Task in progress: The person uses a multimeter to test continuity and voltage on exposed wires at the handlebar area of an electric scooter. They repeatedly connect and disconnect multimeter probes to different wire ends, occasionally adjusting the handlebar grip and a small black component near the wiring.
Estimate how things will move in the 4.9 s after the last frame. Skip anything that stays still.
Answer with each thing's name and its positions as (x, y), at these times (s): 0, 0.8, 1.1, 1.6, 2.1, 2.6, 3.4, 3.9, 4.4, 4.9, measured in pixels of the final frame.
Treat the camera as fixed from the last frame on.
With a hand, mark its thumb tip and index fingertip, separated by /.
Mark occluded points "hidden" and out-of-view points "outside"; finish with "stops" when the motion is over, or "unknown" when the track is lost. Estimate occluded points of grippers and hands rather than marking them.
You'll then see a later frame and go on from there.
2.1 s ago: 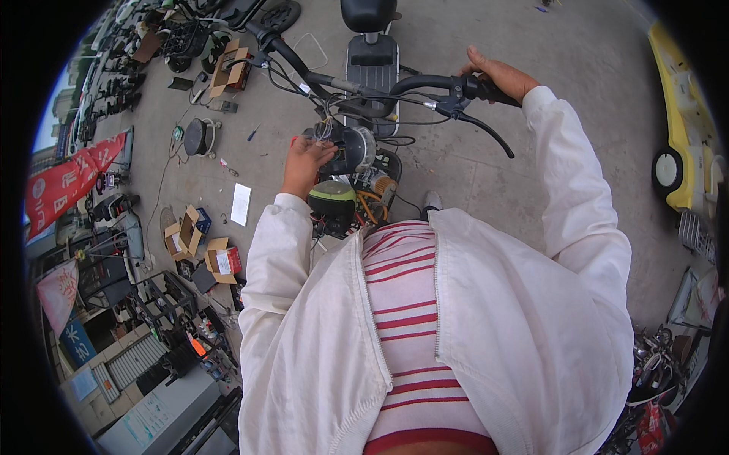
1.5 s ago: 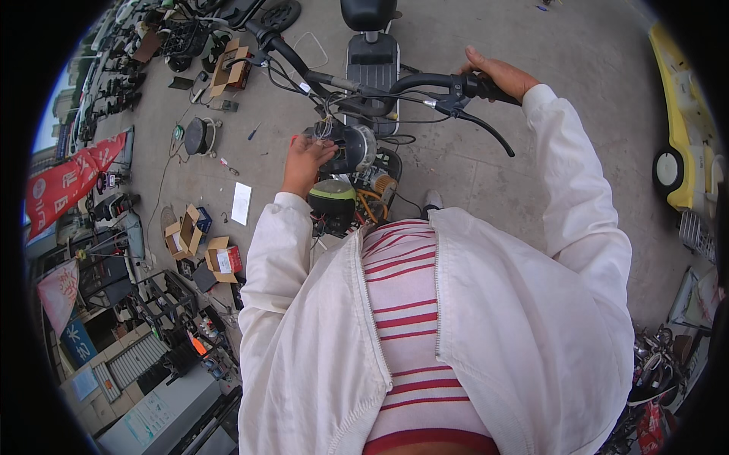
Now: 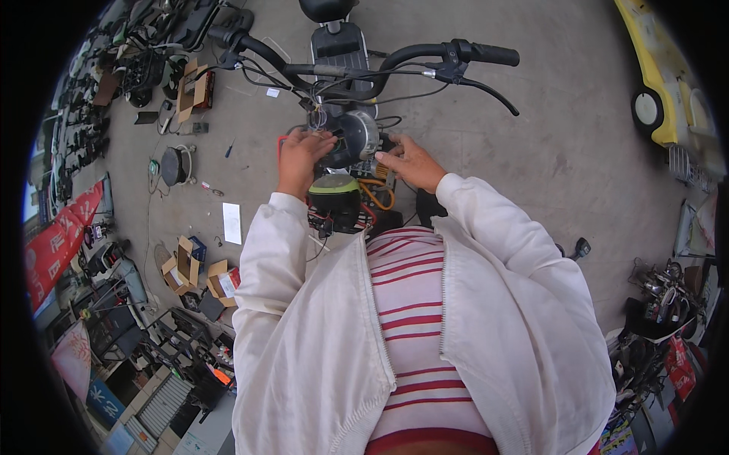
round black scooter headlight: (352, 138) (351, 155) (347, 159) (336, 155) (319, 151) (314, 141) (316, 136) (319, 138) (317, 135) (317, 132)
left hand: (316, 132)/(319, 132) (321, 130)/(325, 131) (320, 129)/(323, 129) (311, 126)/(306, 127) (309, 124)/(317, 123) (302, 108)/(318, 109) (312, 102)/(329, 103) stops
right hand: (380, 156)/(390, 142) (357, 147)/(382, 134) (351, 148)/(380, 140) (367, 171)/(362, 144) (358, 163)/(357, 148) (359, 152)/(359, 148) (367, 136)/(361, 144) (368, 140)/(360, 138) (369, 144)/(360, 146) (372, 141)/(365, 148)

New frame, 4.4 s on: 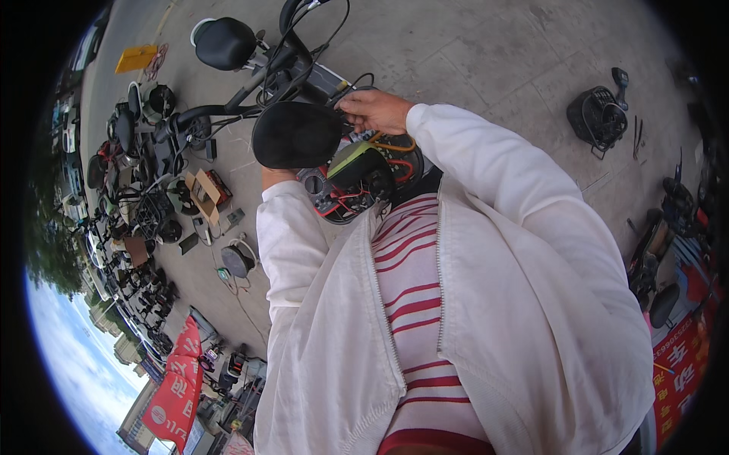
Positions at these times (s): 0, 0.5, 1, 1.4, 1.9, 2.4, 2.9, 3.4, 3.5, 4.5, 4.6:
left hand: (271, 115)/(284, 102) (273, 114)/(286, 101) (272, 113)/(286, 100) (272, 113)/(287, 99) (271, 114)/(286, 100) (272, 113)/(286, 100) (271, 113)/(286, 99) (273, 113)/(288, 98) (273, 114)/(287, 99) (311, 123)/(305, 103) (277, 117)/(288, 106)
right hand: (342, 105)/(339, 114) (340, 99)/(342, 111) (343, 96)/(337, 109) (341, 98)/(330, 103) (342, 99)/(333, 101) (339, 98)/(345, 101) (345, 99)/(335, 105) (341, 93)/(340, 108) (340, 93)/(342, 108) (317, 83)/(294, 109) (321, 78)/(298, 101)

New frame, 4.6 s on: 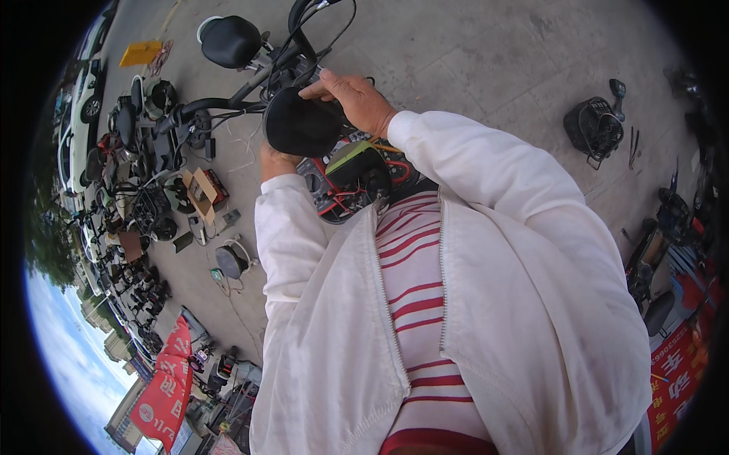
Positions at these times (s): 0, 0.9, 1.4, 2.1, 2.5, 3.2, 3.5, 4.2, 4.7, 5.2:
round black scooter headlight: (303, 122) (325, 126) stops
left hand: (280, 113)/(292, 103) (302, 116)/(300, 115) (305, 120)/(305, 115) (317, 115)/(318, 115) (317, 113)/(318, 111) (318, 113)/(317, 108) (322, 114)/(317, 107) (319, 114)/(315, 107) (318, 111)/(314, 105) (313, 109)/(308, 103)
right hand: (326, 73)/(302, 95) (328, 114)/(322, 92) (313, 110)/(318, 105) (320, 104)/(323, 98) (314, 111)/(309, 108) (316, 107)/(317, 104) (315, 108)/(319, 108) (319, 113)/(320, 104) (317, 107)/(320, 100) (312, 106)/(319, 99)

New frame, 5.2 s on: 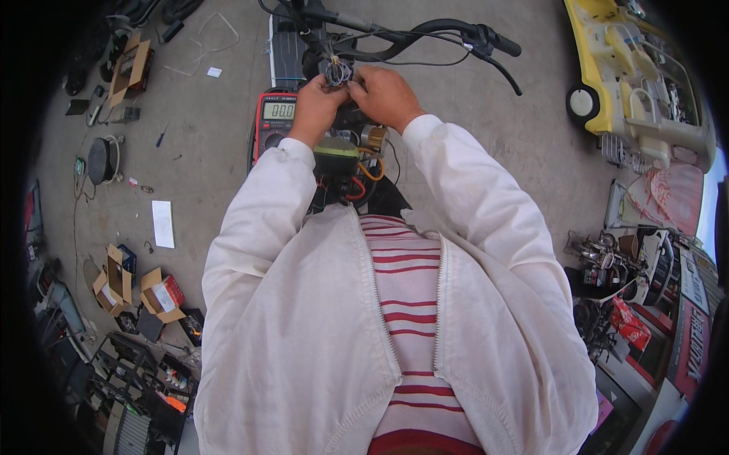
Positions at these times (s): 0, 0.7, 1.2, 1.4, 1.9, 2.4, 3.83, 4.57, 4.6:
left hand: (350, 86)/(348, 77) (348, 86)/(350, 79) (349, 84)/(350, 75) (348, 83)/(349, 75) (349, 84)/(350, 76) (344, 86)/(346, 79) (328, 94)/(321, 95) stops
right hand: (355, 85)/(362, 85) (354, 79)/(351, 88) (360, 88)/(361, 79) (358, 84)/(362, 78) (361, 87)/(365, 82) (350, 83)/(347, 94) (348, 82)/(349, 84) stops

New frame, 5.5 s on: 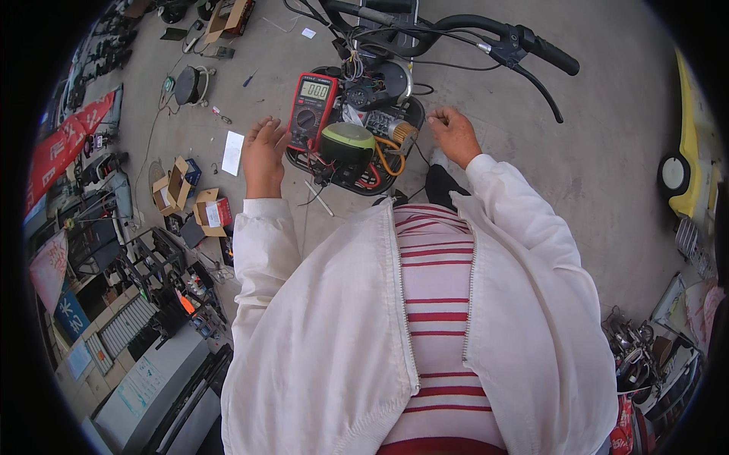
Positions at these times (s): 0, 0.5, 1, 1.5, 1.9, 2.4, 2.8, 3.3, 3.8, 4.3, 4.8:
red multimeter probe lead: (310, 168) (318, 173) (319, 175) (327, 168) (322, 169) (305, 196) (297, 189) (295, 194) (305, 193) (307, 194) (329, 212)
black multimeter probe lead: (314, 196) (314, 196) (314, 196) (314, 196) (336, 204) (322, 213) (323, 210) (319, 206) (307, 202) (300, 195) (291, 187)
left hand: (272, 125)/(272, 120) (313, 192)/(317, 190) (309, 197)/(312, 195) (322, 178)/(323, 175) (321, 176)/(323, 177) (299, 175)/(305, 183) (294, 175)/(299, 180) (292, 199)/(294, 195) (304, 214)/(306, 204) (299, 198)/(302, 195) (277, 181)/(295, 181)
right hand: (431, 121)/(430, 118) (379, 163)/(383, 151) (345, 158)/(348, 123) (350, 181)/(351, 159) (353, 227)/(358, 217) (330, 229)/(331, 206) (327, 208)/(337, 200) (325, 196)/(318, 204) (321, 192)/(311, 201) (319, 192)/(313, 204) (342, 210)/(343, 210)

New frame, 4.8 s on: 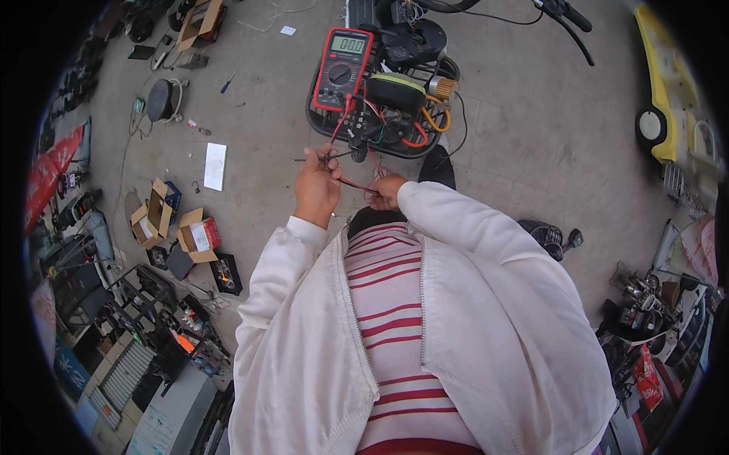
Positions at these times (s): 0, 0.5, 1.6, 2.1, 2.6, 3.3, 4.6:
red multimeter probe lead: (362, 188) (400, 184) (414, 192) (407, 204) (407, 209) (409, 227) (387, 246)
black multimeter probe lead: (319, 158) (310, 150) (358, 155) (351, 173) (358, 168) (350, 165) (365, 160)
left hand: (306, 148)/(328, 147) (291, 140)/(313, 137) (352, 141)/(365, 153) (320, 151)/(351, 169) (324, 145)/(358, 151) (323, 142)/(352, 159) (336, 152)/(379, 154)
right hand: (370, 188)/(370, 189) (451, 188)/(454, 185) (441, 204)/(433, 194) (421, 241)/(422, 237) (426, 249)/(424, 248) (433, 267)/(433, 270) (390, 289)/(398, 289)

